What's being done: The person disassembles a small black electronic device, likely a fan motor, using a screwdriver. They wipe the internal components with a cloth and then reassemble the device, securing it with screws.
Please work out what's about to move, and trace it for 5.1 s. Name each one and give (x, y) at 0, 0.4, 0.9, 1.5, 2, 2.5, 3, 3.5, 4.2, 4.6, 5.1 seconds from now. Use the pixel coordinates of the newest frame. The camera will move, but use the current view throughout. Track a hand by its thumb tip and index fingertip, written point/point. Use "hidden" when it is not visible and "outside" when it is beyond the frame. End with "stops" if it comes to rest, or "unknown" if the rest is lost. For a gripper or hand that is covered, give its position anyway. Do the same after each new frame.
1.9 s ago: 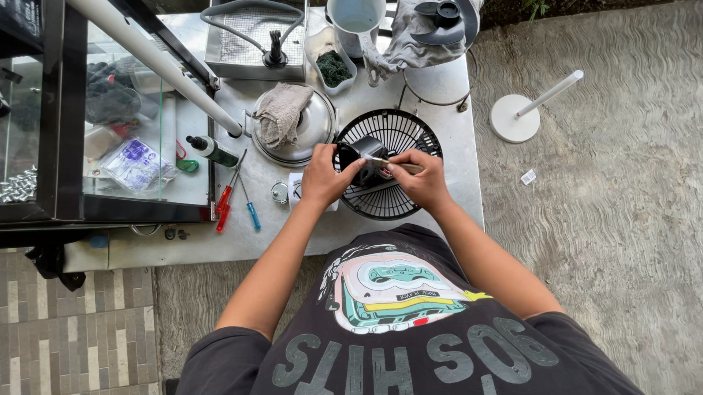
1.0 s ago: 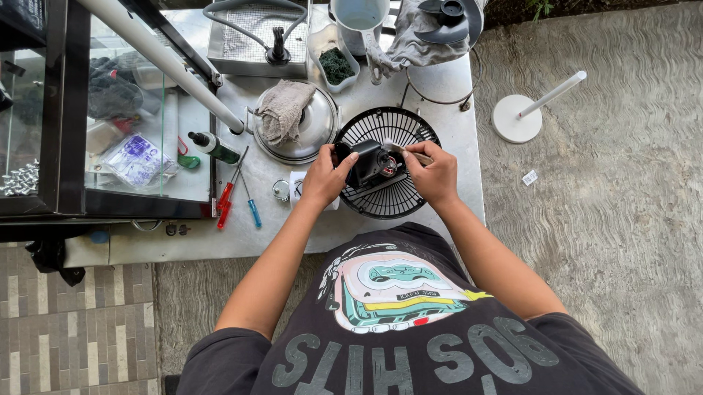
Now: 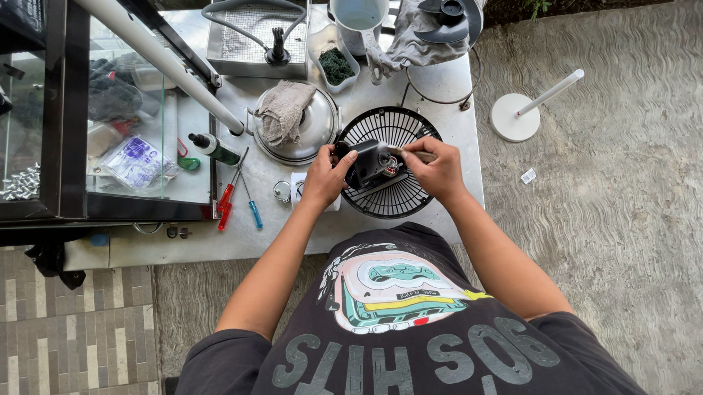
small wooden-handled brush: (412, 155) (406, 157) (407, 162) (394, 175) (391, 174) (404, 169) (402, 168) (392, 172) (410, 165) (392, 174) (394, 172)
left hand: (354, 152)/(339, 152) (353, 150)/(338, 150) (350, 147)/(337, 150) (349, 146)/(346, 152) (348, 145)/(344, 154) (354, 161)/(333, 144) (375, 183)/(366, 177) (359, 166)/(361, 168) (358, 176)/(358, 171) (355, 172)/(354, 172) (349, 169)/(355, 170)
right hand: (407, 154)/(406, 150) (404, 158)/(406, 154) (407, 162)/(408, 160) (393, 179)/(393, 174) (394, 178)/(394, 174) (402, 169)/(403, 165) (399, 171)/(400, 165) (391, 175)/(390, 170) (403, 163)/(402, 158) (395, 178)/(393, 174) (395, 175)/(394, 171)

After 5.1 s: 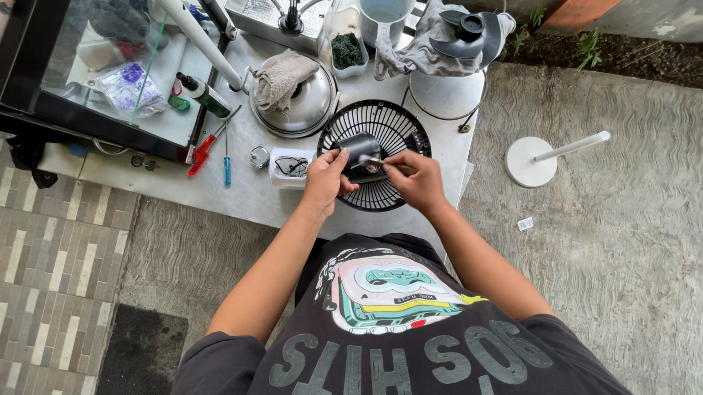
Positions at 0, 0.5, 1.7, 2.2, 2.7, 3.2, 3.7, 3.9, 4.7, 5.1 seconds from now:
small wooden-handled brush: (387, 163) (393, 166) (397, 152) (395, 157) (381, 172) (378, 172) (379, 170) (376, 162) (376, 169) (378, 170)
right hand: (387, 166)/(387, 163) (391, 167)/(392, 162) (388, 163)/(392, 151) (397, 158)/(391, 152) (381, 174)/(376, 171) (379, 173)/(371, 170) (381, 169)/(375, 168) (374, 164)/(370, 162) (377, 173)/(377, 168) (378, 174)/(378, 169)

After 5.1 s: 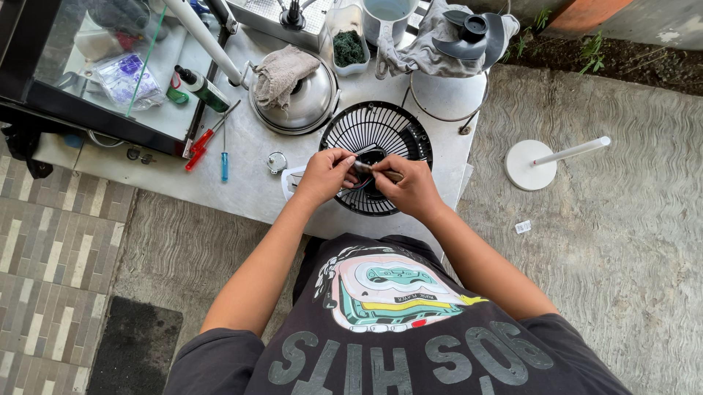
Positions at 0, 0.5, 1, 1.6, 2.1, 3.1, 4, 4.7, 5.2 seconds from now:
small wooden-handled brush: (378, 171) (381, 180) (394, 162) (396, 180) (387, 184) (388, 184) (401, 189) (397, 183) (402, 177)
left hand: (353, 158)/(357, 161) (353, 156)/(357, 159) (349, 153)/(353, 158) (349, 150)/(353, 155) (371, 155)/(369, 147) (377, 150)/(372, 151) (385, 153)/(381, 151) stops
right hand: (378, 176)/(378, 171) (381, 184)/(380, 179) (391, 164)/(394, 161) (396, 185)/(396, 180) (386, 189)/(386, 183) (389, 188)/(389, 182) (401, 196)/(399, 193) (395, 188)/(390, 181) (403, 180)/(400, 172)

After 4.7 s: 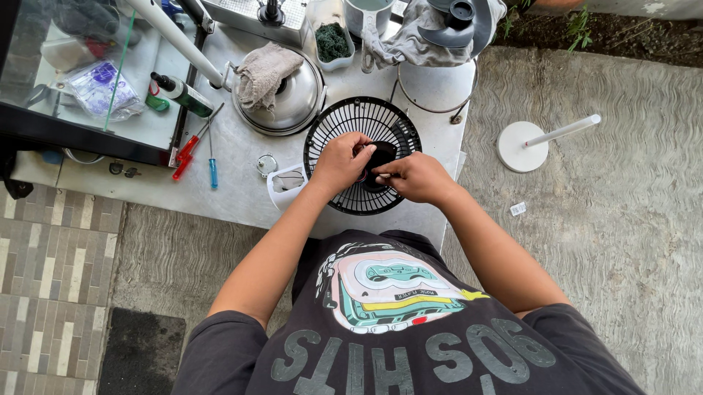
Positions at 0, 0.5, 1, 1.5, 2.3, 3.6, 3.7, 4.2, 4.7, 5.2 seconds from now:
small wooden-handled brush: (387, 177) (391, 170) (393, 172) (390, 176) (385, 168) (378, 173) (375, 178) (394, 157) (388, 164) (382, 178)
left hand: (373, 149)/(368, 145) (371, 148)/(366, 145) (372, 151)/(368, 146) (370, 150)/(366, 145) (364, 149)/(359, 144) (353, 147)/(349, 147) (355, 145)/(349, 142) (354, 146)/(348, 148) (361, 152)/(354, 150) (365, 151)/(357, 149)
right hand: (384, 181)/(379, 175) (392, 173)/(388, 165) (395, 170)/(393, 161) (393, 170)/(391, 165) (384, 169)/(384, 161) (379, 174)/(379, 168) (369, 179)/(368, 173) (404, 148)/(403, 147) (388, 154)/(388, 147) (384, 181)/(382, 174)

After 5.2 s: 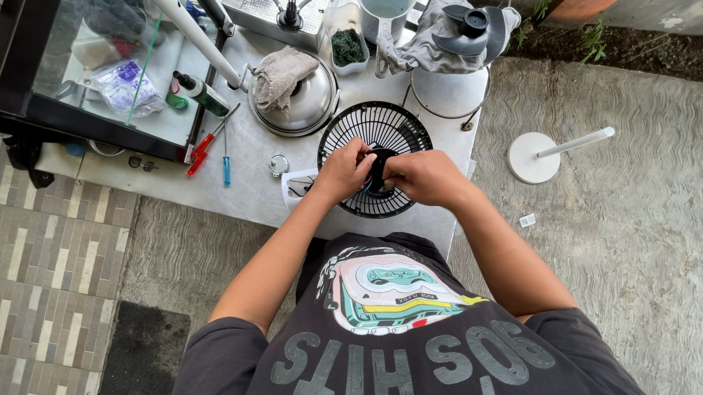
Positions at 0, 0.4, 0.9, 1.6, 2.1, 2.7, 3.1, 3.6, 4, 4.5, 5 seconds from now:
black fan motor housing with round grille: (376, 160) (374, 159) (375, 159) (383, 162) (390, 146) stops
small wooden-handled brush: (389, 182) (385, 177) (387, 178) (395, 156) (288, 167) (230, 179) (248, 162) (255, 144) stops
beige wiping cloth: (280, 77) (280, 77) (280, 77) (280, 77) (280, 77) (280, 77) (280, 77) (280, 77) (280, 77) (310, 59) (327, 72)
left hand: (373, 155)/(365, 152) (372, 154)/(364, 150) (371, 154)/(364, 151) (353, 147)/(356, 141) (277, 168)/(279, 166) (231, 170)/(244, 174) (232, 168)/(241, 167) (247, 167)/(250, 163) (279, 138)/(283, 135) (319, 91)/(302, 54) (321, 93)/(311, 73)
right hand: (391, 185)/(389, 178) (389, 178)/(384, 177) (388, 178)/(385, 175) (409, 146)/(406, 142) (300, 169)/(296, 162) (237, 195)/(223, 190) (258, 173)/(255, 164) (263, 165)/(260, 151) (287, 140)/(287, 133) (372, 122)/(375, 115) (401, 119)/(403, 110)

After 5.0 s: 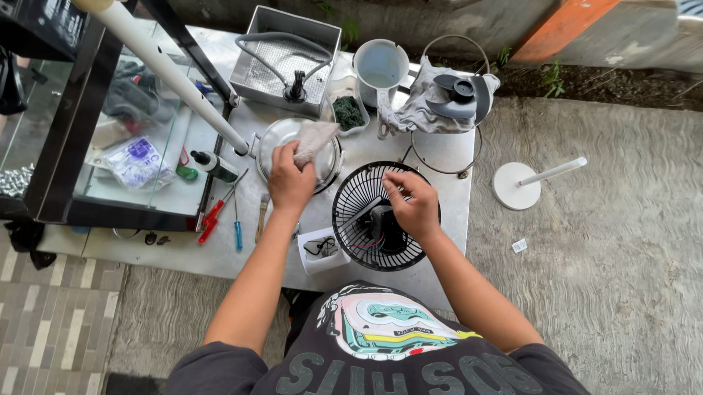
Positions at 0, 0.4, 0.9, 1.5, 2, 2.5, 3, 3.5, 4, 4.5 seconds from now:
beige wiping cloth: (313, 140) (408, 179) (438, 210) (369, 215) (386, 208) (382, 205) (382, 211) (381, 215) (376, 208) (374, 209)
left hand: (308, 159)/(298, 143) (405, 232)/(406, 197) (397, 251)/(376, 201) (366, 231)/(345, 182) (372, 238)/(348, 185) (371, 241)/(353, 190) (373, 249)/(369, 201) (365, 248)/(365, 187) (364, 241)/(352, 181) (365, 238)/(345, 180)
right hand: (386, 182)/(386, 174) (408, 184)/(412, 168) (457, 205)/(453, 185) (386, 242)/(373, 215) (397, 225)/(392, 201) (394, 218)/(386, 200) (398, 225)/(385, 208) (395, 231)/(381, 216) (387, 229)/(375, 206) (388, 219)/(375, 207)

